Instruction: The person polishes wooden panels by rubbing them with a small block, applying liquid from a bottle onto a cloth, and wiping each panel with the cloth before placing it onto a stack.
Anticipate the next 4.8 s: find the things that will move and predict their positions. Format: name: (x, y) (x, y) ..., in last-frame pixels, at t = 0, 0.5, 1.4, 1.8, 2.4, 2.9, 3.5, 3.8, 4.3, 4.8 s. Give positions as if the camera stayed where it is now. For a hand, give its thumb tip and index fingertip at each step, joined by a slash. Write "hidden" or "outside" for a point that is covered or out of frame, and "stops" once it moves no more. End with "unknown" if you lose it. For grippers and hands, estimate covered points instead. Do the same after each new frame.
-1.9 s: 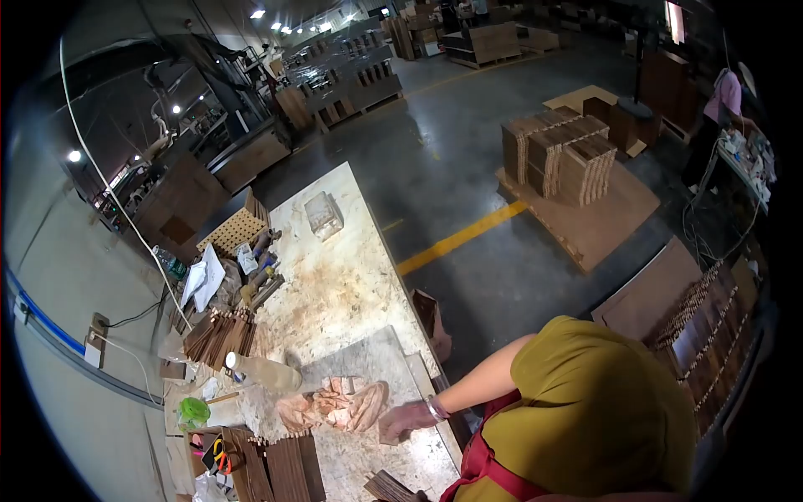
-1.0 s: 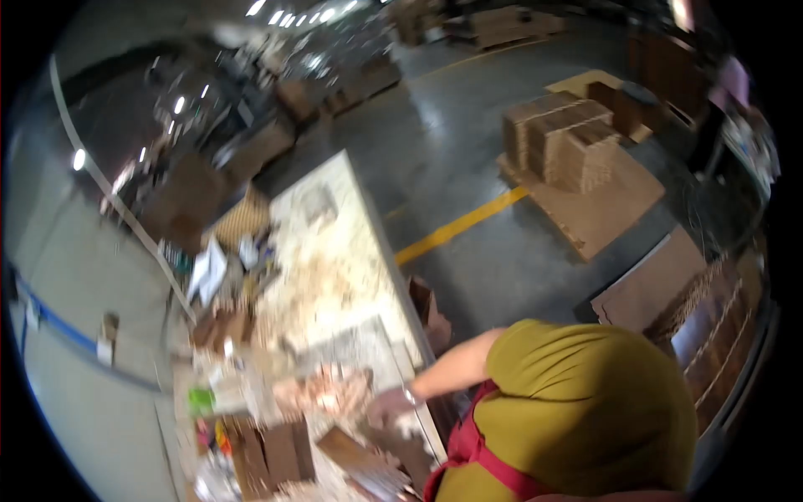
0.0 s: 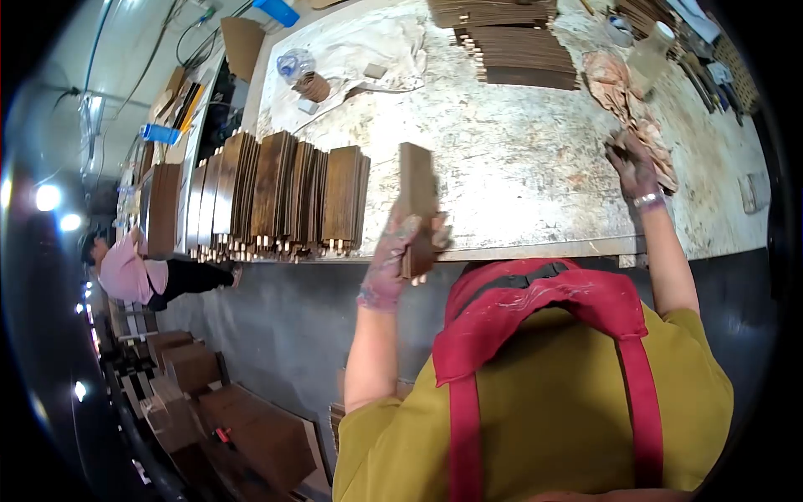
dark wooden panel with dowels: (418, 207) (341, 170) (335, 185) stops
dark wooden panel with dowels: (532, 77) (532, 77) (545, 98) (550, 146) (549, 154) (522, 159) (536, 152) (546, 150) (539, 153) (536, 129)
small sanding block: (614, 149) (609, 140) (604, 137) (600, 137) (586, 161) (585, 148) (582, 133) (565, 124) (531, 109) (580, 111)
left hand: (421, 221)/(427, 190) (370, 182)/(353, 153) (538, 124)/(541, 88) (533, 166)/(539, 130) (531, 174)/(537, 139) (541, 205)/(546, 176) (542, 205)/(545, 174) (543, 219)/(542, 198) (529, 172)/(531, 138) (527, 155)/(527, 113)
right hand: (627, 139)/(621, 132) (620, 141)/(610, 134) (612, 134)/(607, 133) (602, 135)/(598, 137) (589, 161)/(591, 168) (498, 128)/(504, 128) (581, 131)/(585, 130) (490, 176)/(488, 172) (531, 105)/(532, 100) (581, 108)/(580, 110)

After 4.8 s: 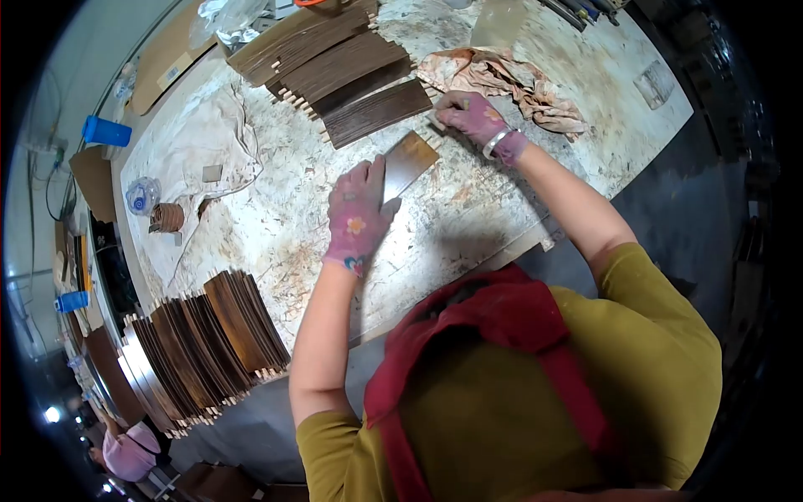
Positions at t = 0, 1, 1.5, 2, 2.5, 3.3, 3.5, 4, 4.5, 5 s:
dark wooden panel with dowels: (395, 168) (401, 178) (400, 179) (409, 167) (395, 190) (395, 198) (388, 200) stops
small sanding block: (438, 119) (460, 136) (472, 146) (372, 169) (281, 197) (284, 189) stops
stained peach cloth: (504, 82) (504, 82) (504, 82) (504, 82) (504, 82) (497, 81) (545, 111) (592, 151) (587, 129) (585, 139)
left hand: (397, 202)/(378, 155) (385, 193)/(381, 158) (387, 191)/(381, 160) (438, 237)/(423, 215) (432, 226)/(419, 205) (397, 233)/(388, 197) (406, 174)/(389, 132) (579, 86)/(576, 76) (520, 50)/(515, 31) (569, 118)/(560, 104)
right hand: (438, 115)/(437, 115) (369, 249)/(370, 243) (464, 140)/(477, 138) (352, 241)/(348, 239) (276, 200)/(281, 190) (546, 113)/(554, 97) (591, 131)/(583, 115) (636, 181)/(635, 130) (684, 133)/(680, 136) (705, 92)/(703, 93)

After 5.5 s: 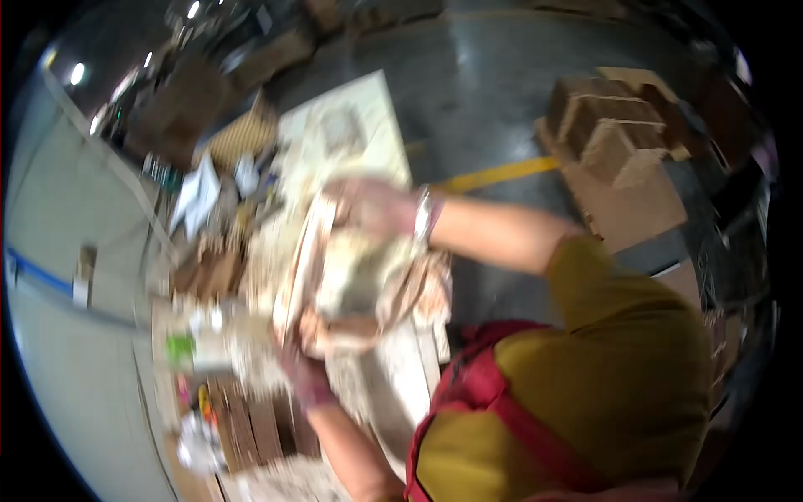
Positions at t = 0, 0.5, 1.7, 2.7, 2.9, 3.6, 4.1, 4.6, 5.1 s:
stained peach cloth: (364, 282) (363, 283) (390, 344) (388, 371) (396, 392) (295, 380) (334, 387) (359, 373) (383, 349)
left hand: (291, 328)/(278, 312) (311, 345)/(284, 322) (336, 366)/(327, 340) (305, 404)/(299, 397) (287, 407)/(295, 395) (204, 413)/(198, 395) (272, 442)/(245, 409) (320, 428)/(312, 426) (363, 369)/(348, 362)
right hand: (329, 189)/(318, 193) (376, 179)/(361, 196) (363, 334)/(353, 313) (368, 312)/(354, 328) (366, 373)/(348, 368) (272, 352)/(306, 330) (328, 229)/(296, 234) (398, 348)/(388, 337) (361, 302)/(349, 278)

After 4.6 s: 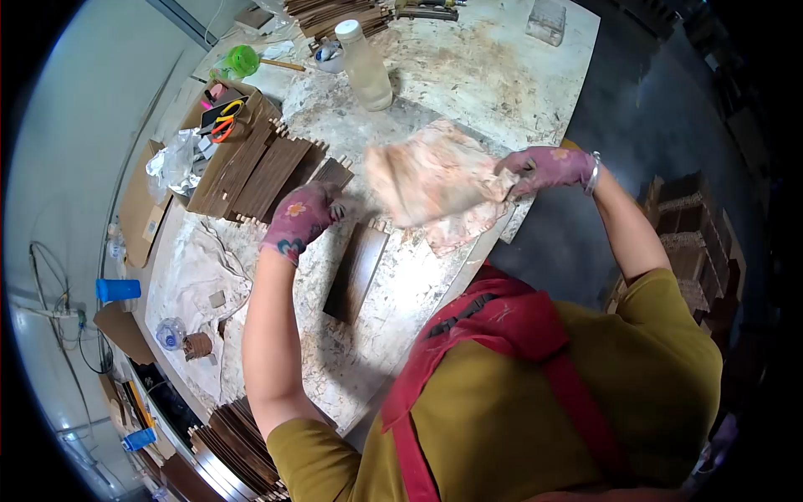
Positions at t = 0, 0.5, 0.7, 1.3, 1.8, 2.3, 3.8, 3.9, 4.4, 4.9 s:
stained peach cloth: (439, 182) (462, 184) (470, 172) outside (435, 40) (461, 103) (416, 169) (391, 186) (346, 260) (357, 228)
clear plastic bottle with white cap: (365, 68) (365, 68) (365, 68) (365, 68) (411, 55) (420, 77) (335, 106) stops
left hand: (355, 202)/(342, 197) (437, 184)/(427, 167) (458, 150)/(455, 139) (349, 131)/(341, 120) (418, 82)/(391, 44) (370, 87)/(401, 60) (336, 303)/(306, 287) (354, 317)/(312, 300) (355, 318)/(308, 305) (356, 320)/(308, 307)
right hand: (509, 189)/(499, 175) (517, 122)/(517, 99) (469, 179)/(456, 127) (374, 4)/outside (447, 53)/(435, 10) (471, 98)/(460, 74) (410, 146)/(406, 133) (379, 179)/(377, 158) (361, 271)/(353, 264) (357, 238)/(367, 225)

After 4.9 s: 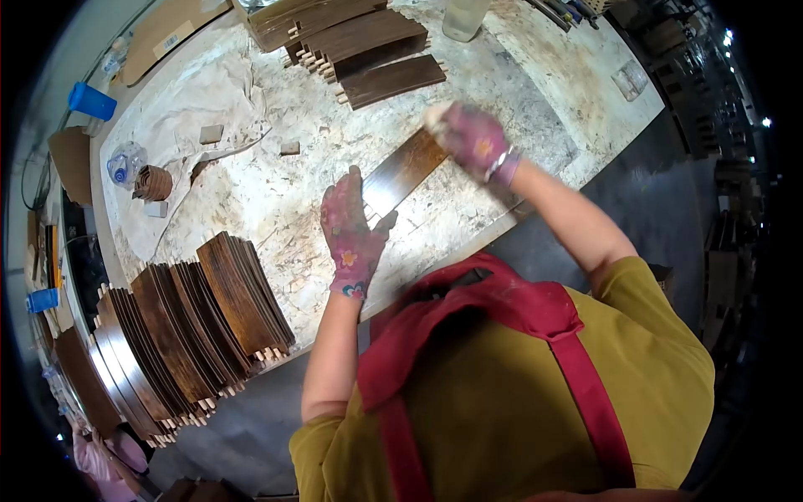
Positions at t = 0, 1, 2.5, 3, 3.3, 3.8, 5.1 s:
dark wooden panel with dowels: (401, 172) (404, 173) (412, 170) (423, 157) (428, 152) (408, 166) (403, 183)
stained peach cloth: (442, 122) (384, 159) (484, 140) (476, 149) (474, 148) (463, 138) (475, 131)
left hand: (396, 212)/(352, 171) (396, 215)/(347, 169) (392, 213)/(358, 167) (437, 175)/(450, 154) (437, 176)/(434, 152) (394, 211)/(347, 169) (369, 221)/(405, 216)
right hand: (439, 130)/(450, 125) (391, 174)/(397, 167) (482, 132)/(484, 123) (477, 137)/(478, 122) (478, 134)/(478, 122) (456, 125)/(456, 129) (472, 110)/(468, 100)

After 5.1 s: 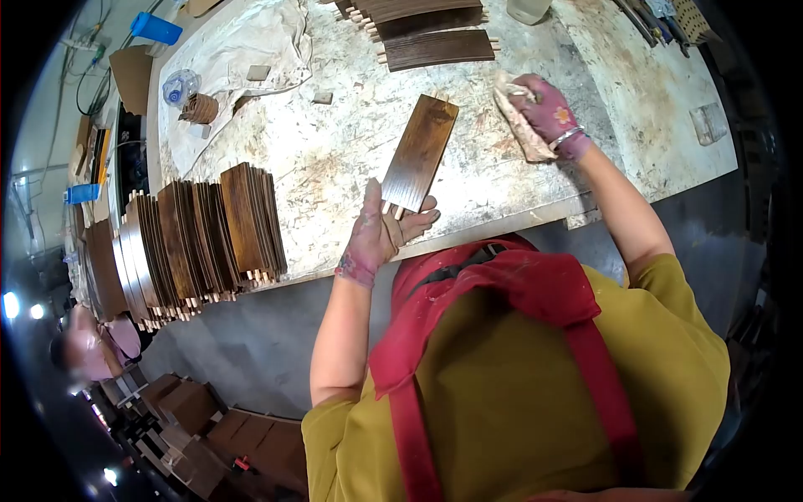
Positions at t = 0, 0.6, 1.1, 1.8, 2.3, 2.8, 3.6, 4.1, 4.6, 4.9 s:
dark wooden panel with dowels: (420, 153) (302, 184) (238, 216) stops
small sanding block: (322, 98) (322, 98) (322, 98) (316, 103) (450, 112) (420, 118) (335, 81) (236, 76) hidden hidden
stained peach cloth: (517, 119) (567, 116) (566, 115) (578, 79) (586, 81) stops
left hand: (369, 182)/(414, 185) (302, 249)/(325, 233) (273, 279)/(287, 263) (322, 96)/(306, 96) (434, 99)/(431, 85) (365, 78)/(347, 48) (191, 116)/(181, 121) (159, 110)/(160, 112) (154, 108)/(152, 114) (153, 115)/(152, 117)
right hand: (511, 96)/(512, 85) (566, 95)/(569, 83) (566, 97)/(567, 85) (591, 59)/(595, 35) (459, 107)/(451, 99) (417, 100)/(411, 107) (330, 67)/(341, 72) (223, 71)/(232, 72) (174, 101)/(179, 97) (178, 101)/(183, 98)

